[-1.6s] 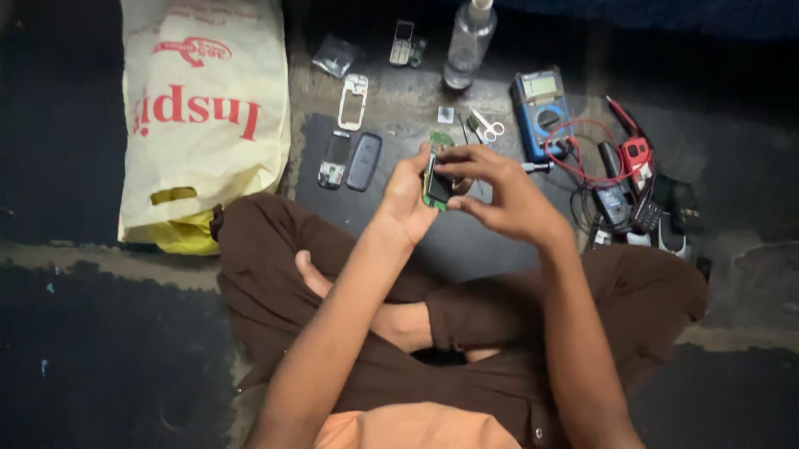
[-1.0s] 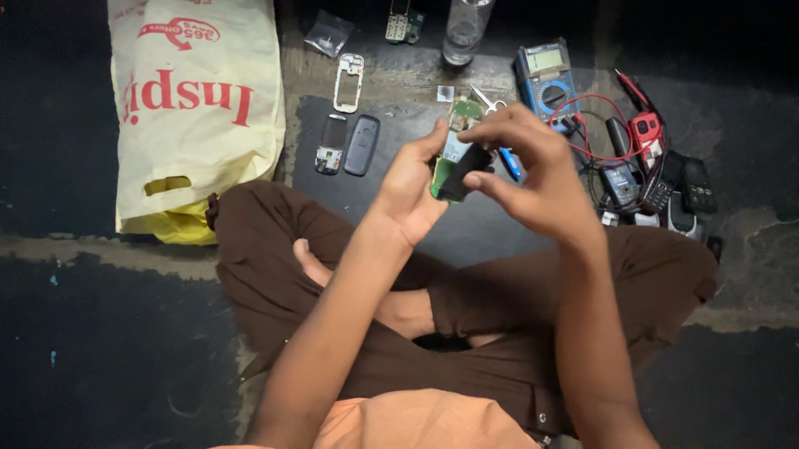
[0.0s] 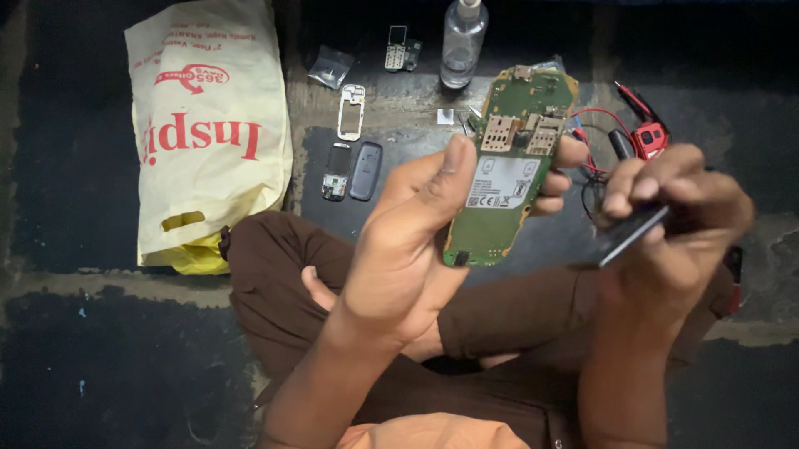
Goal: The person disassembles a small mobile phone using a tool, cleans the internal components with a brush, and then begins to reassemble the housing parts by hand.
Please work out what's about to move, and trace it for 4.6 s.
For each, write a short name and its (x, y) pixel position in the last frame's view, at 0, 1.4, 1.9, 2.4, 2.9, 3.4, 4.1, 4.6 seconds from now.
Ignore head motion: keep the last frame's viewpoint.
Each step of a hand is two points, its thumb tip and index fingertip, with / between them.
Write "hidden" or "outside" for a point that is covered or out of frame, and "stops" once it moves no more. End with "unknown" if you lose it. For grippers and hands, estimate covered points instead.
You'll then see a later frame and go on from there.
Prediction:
green phone circuit board with screen: (509, 166) (468, 153) (466, 153) (471, 161) (464, 162) (449, 180) (422, 220) (416, 215)
black phone battery: (632, 234) (604, 156) (594, 155) (568, 150) (510, 154) (506, 157) (468, 183) hidden
left hand: (449, 139)/(538, 145) (431, 126)/(488, 109) (430, 117)/(486, 108) (475, 155)/(463, 116) (461, 152)/(452, 129) (442, 160)/(447, 149) (406, 194)/(421, 190) (406, 197)/(416, 194)
right hand: (644, 228)/(664, 198) (632, 160)/(614, 149) (633, 147)/(610, 153) (603, 146)/(583, 138) (531, 157)/(517, 149) (520, 155)/(510, 147) (474, 173)/(472, 175) (422, 216)/(424, 217)

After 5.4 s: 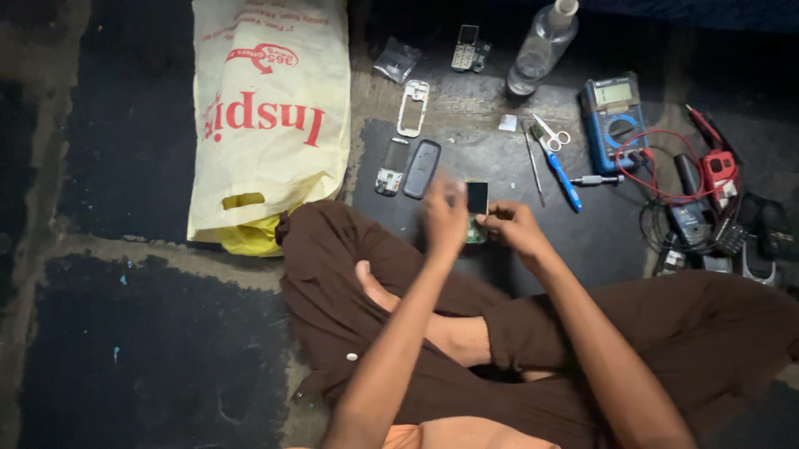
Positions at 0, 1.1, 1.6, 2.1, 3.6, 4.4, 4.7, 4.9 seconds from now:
green phone circuit board with screen: (477, 210) (487, 203) (483, 203) (483, 203) (487, 206) (493, 207) stops
phone front housing with keypad: (393, 166) (384, 145) (378, 155) (382, 147) (386, 142) (386, 142) (391, 129) (390, 130)
left hand: (461, 185)/(444, 170) (344, 120)/(410, 113) (367, 134)/(372, 135) (380, 161)/(371, 133) (366, 134)/(369, 121) (380, 110)/(381, 112) (396, 137)/(365, 121) (404, 146)/(371, 130)
right hand: (480, 218)/(484, 222) (489, 210)/(490, 212) (487, 210)/(488, 212) (486, 210)/(488, 213) (494, 213)/(504, 209) (497, 213)/(506, 208) stops

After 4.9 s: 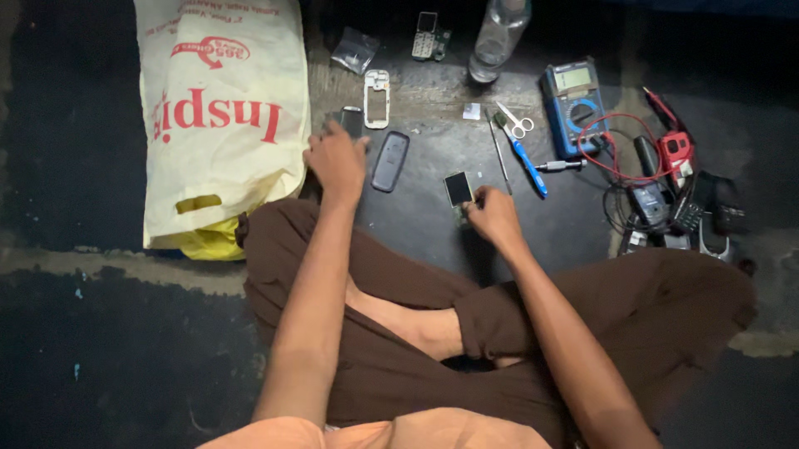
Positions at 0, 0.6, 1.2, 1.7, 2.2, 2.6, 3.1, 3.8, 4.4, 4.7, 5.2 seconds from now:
green phone circuit board with screen: (459, 196) (459, 195) (462, 199) (462, 199) (462, 199) (462, 199) (462, 199) (462, 199) (452, 181) (450, 190) (456, 166)
phone front housing with keypad: (351, 123) (345, 127) (454, 141) (471, 156) (475, 146) (481, 157) (478, 158) (426, 145) (423, 151) stops
left hand: (367, 139)/(331, 124) (357, 149)/(348, 148) (460, 172)/(452, 152) (475, 185)/(455, 140) (467, 169)/(454, 134) (474, 176)/(461, 141) (462, 176)/(457, 168) (419, 163)/(417, 140) (422, 164)/(415, 143) (421, 162)/(415, 145) (406, 139)/(419, 147)
right hand: (467, 203)/(478, 199) (462, 201)/(484, 195) (475, 164)/(471, 173) (477, 160)/(478, 172) (479, 152)/(476, 159) (496, 150)/(494, 168) (467, 175)/(470, 172) (506, 194)/(505, 173) (454, 196)/(480, 177) (463, 177)/(462, 180) (490, 147)/(466, 152)

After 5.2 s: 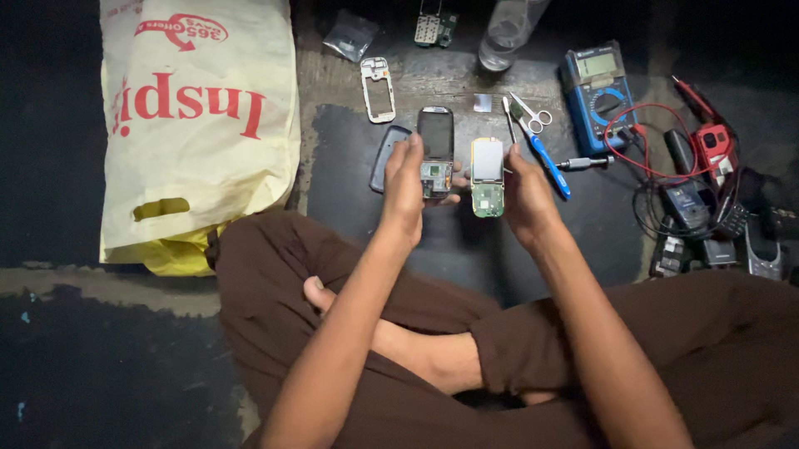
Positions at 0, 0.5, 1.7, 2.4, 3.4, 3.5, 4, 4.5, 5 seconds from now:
green phone circuit board with screen: (487, 177) (496, 150) (467, 171) (492, 165) (508, 159) (508, 160) (510, 164) (503, 170) (508, 166)
phone front housing with keypad: (436, 153) (438, 158) (463, 171) (481, 162) (477, 167) (478, 167) (486, 168) (477, 173) (475, 169)
left hand: (416, 138)/(430, 148) (417, 151)/(436, 151) (461, 172)/(450, 148) (496, 201)/(460, 134) (490, 189)/(474, 148) (492, 183)/(482, 155) (496, 182)/(492, 172) (473, 176)/(468, 175) (502, 184)/(468, 125)
right hand: (512, 147)/(483, 152) (485, 157)/(499, 123) (490, 162)/(495, 135) (498, 149)/(497, 142) (495, 149)/(493, 120) (494, 151)/(491, 123) (501, 147)/(496, 143) (496, 154)/(485, 137) (503, 155)/(492, 129)

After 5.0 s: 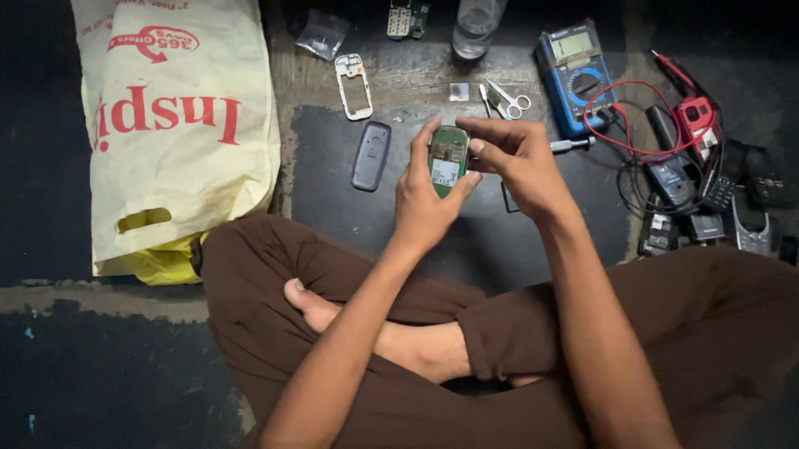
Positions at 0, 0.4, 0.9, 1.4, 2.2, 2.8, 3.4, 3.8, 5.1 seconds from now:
green phone circuit board with screen: (447, 161) (444, 162) (443, 162) (445, 163) (449, 163) (463, 164) (458, 163) (448, 149) (451, 139)
phone front housing with keypad: (446, 163) (443, 164) (442, 165) (444, 166) (448, 164) (461, 164) (458, 163) (448, 150) (451, 142)
dark blue phone back cover: (371, 156) (371, 156) (371, 156) (371, 156) (371, 156) (371, 156) (371, 156) (371, 156) (362, 129)
left hand: (473, 176)/(433, 120) (466, 175)/(433, 122) (467, 175)/(432, 123) (469, 179)/(438, 125) (456, 166)/(450, 163) (456, 177)/(453, 165) (444, 163)/(438, 150) (427, 147)/(432, 140) (364, 147)/(353, 138)
right hand: (473, 147)/(461, 121) (471, 147)/(461, 125) (470, 148)/(460, 125) (472, 148)/(459, 127) (468, 146)/(464, 136) (485, 144)/(481, 130) (477, 149)/(478, 138) (465, 156)/(469, 142) (488, 135)/(474, 128)

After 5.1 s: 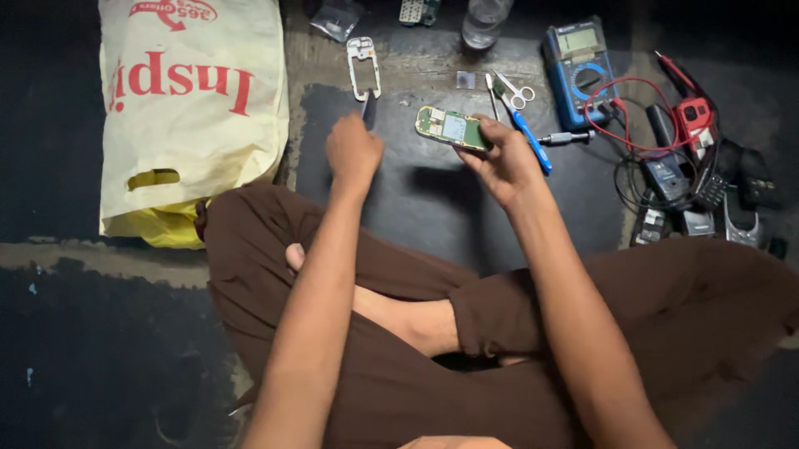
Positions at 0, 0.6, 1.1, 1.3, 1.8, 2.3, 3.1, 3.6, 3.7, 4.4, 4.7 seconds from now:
green phone circuit board with screen: (453, 128) (462, 124) (444, 130) (444, 123) (466, 117) (456, 122) (464, 133) (459, 137) (459, 134) (444, 133) (441, 129)
phone front housing with keypad: (453, 131) (462, 127) (444, 132) (444, 126) (466, 120) (456, 125) hidden hidden hidden (450, 124) (443, 127)
white phone inner frame: (363, 69) (364, 72) (369, 44) (362, 53) (392, 131) (393, 99) (450, 117) (451, 124) (449, 124) (434, 124) (428, 125)
dark blue phone back cover: (370, 112) (369, 132) stops
left hand: (369, 133)/(359, 123) (366, 112)/(358, 79) (355, 46)/(350, 37) (345, 34)/(354, 38) (364, 105)/(415, 106) (393, 98)/(394, 69) (440, 151)/(481, 111) (429, 141)/(446, 90) (425, 133)/(425, 92) (453, 130)/(419, 99) (441, 132)/(420, 96)
right hand: (488, 126)/(476, 119) (468, 143)/(462, 118) (454, 146)/(454, 121) (451, 138)/(444, 117) (485, 110)/(462, 105) (477, 109)/(449, 106) (484, 110)/(459, 105) (481, 108)/(453, 109) (476, 111)/(452, 109) (462, 119)/(448, 122) (449, 132)/(446, 107)

